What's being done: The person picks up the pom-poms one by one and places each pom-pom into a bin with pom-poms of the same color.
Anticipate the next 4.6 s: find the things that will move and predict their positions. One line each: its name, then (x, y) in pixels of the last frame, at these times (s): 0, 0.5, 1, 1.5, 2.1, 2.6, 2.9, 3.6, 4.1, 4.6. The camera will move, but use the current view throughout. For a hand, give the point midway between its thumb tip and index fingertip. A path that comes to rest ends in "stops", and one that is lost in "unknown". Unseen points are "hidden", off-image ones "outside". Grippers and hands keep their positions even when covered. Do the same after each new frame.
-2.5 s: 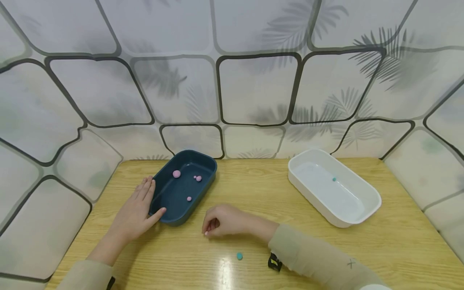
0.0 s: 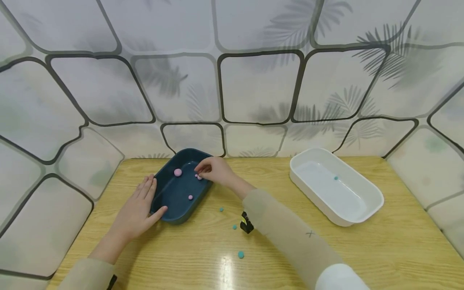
right hand: (198, 172) (205, 166) (227, 161) (262, 160) (323, 168) (358, 181) (359, 190) (359, 193) unknown

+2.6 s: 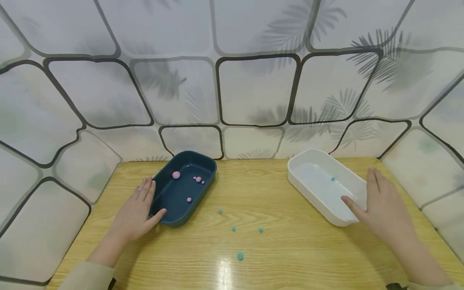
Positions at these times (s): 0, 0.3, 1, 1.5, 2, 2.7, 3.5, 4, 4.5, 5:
small teal pom-pom: (220, 212) (220, 212) (220, 212) (220, 212) (220, 212) (220, 212) (221, 212) (235, 204) (258, 189) hidden
left hand: (161, 196) (163, 195) (183, 193) (203, 198) (219, 209) (220, 208) (222, 213) (235, 205) (258, 188) (287, 175)
right hand: (355, 181) (355, 190) (355, 193) unknown

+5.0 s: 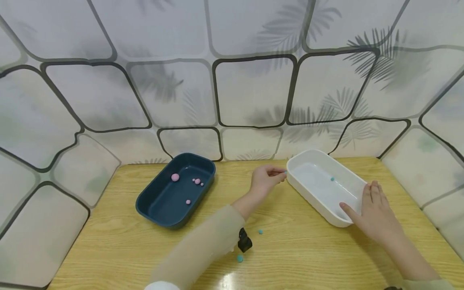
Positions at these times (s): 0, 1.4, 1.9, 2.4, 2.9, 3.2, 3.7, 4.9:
left hand: (286, 173) (302, 164) (302, 165) (287, 168) (271, 182) (264, 190) (248, 203) (233, 222)

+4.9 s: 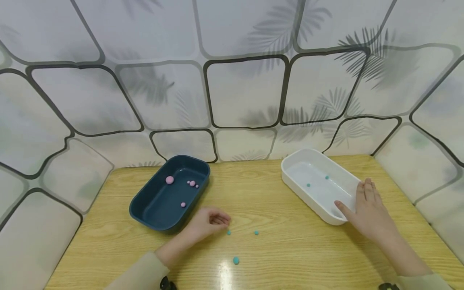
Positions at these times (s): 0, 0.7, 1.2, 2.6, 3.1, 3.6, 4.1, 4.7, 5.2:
small teal pom-pom: (229, 233) (229, 233) (229, 232) (243, 206) (260, 191) (279, 181) (294, 172) (301, 167) hidden
left hand: (229, 223) (230, 230) (230, 231) (243, 205) (261, 191) (279, 181) (295, 173) (301, 167) (299, 166)

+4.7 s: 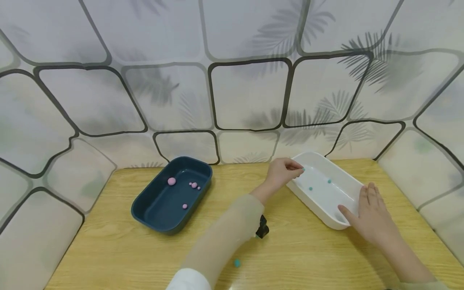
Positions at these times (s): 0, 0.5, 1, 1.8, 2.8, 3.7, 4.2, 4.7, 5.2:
small teal pom-pom: (303, 170) hidden hidden (315, 174) stops
left hand: (303, 170) (302, 168) (300, 165) (295, 169) (274, 190) (260, 214) (260, 226) (261, 235) (261, 236)

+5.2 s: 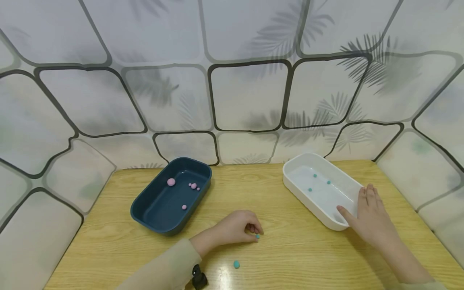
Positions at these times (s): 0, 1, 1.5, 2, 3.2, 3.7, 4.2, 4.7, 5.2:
small teal pom-pom: (257, 236) (262, 233) (265, 223) (271, 211) (302, 173) (304, 171) (306, 172) (308, 173) (310, 175)
left hand: (261, 237) (262, 232) (265, 223) (271, 210) (302, 173) (304, 172) (302, 170) (299, 168) (290, 177)

